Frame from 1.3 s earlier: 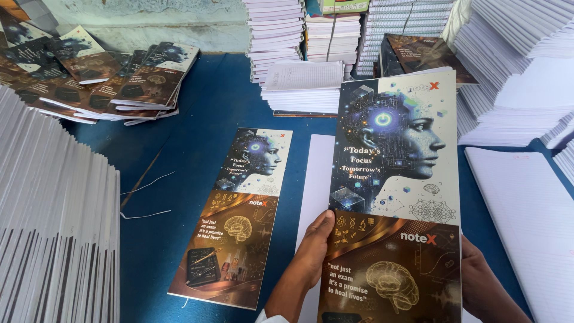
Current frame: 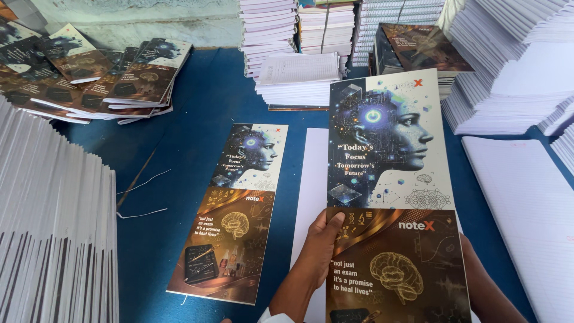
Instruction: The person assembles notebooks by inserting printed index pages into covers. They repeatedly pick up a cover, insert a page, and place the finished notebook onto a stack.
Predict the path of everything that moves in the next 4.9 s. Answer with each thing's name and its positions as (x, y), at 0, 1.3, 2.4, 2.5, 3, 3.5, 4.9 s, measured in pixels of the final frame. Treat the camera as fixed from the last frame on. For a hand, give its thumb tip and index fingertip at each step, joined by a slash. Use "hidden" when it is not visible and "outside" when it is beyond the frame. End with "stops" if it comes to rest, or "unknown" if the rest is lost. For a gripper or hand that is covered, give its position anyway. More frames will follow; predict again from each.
notebook with blue face and brown brain cover: (393, 209) (408, 213) (266, 174) (230, 169) (20, 157) outside outside
left hand: (341, 213)/(351, 216) (358, 237)/(357, 219) (68, 287)/(107, 215) outside/(14, 228) unknown
right hand: (431, 239)/(422, 231) (444, 217)/(442, 203) (305, 173)/(304, 137) (257, 162)/(261, 123) outside outside outside

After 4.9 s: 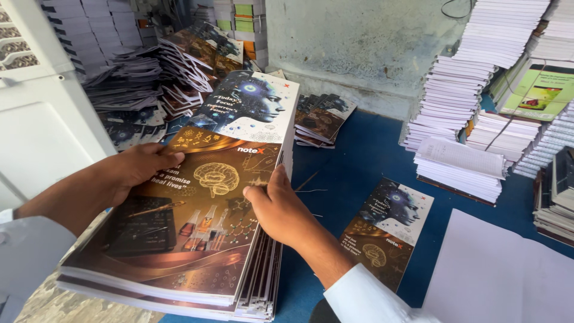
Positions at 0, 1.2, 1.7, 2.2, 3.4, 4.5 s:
notebook with blue face and brown brain cover: (213, 166) (229, 166) (238, 154) (238, 154) hidden hidden
large white creased paper sheet: (502, 276) (502, 276) (502, 276) (502, 276) (502, 276) outside
left hand: (183, 156)/(183, 162) (285, 157)/(286, 141) (431, 200)/(425, 187) (565, 289)/(546, 275) outside outside
right hand: (249, 187)/(283, 168) (347, 168)/(356, 158) (528, 221)/(503, 208) outside outside outside

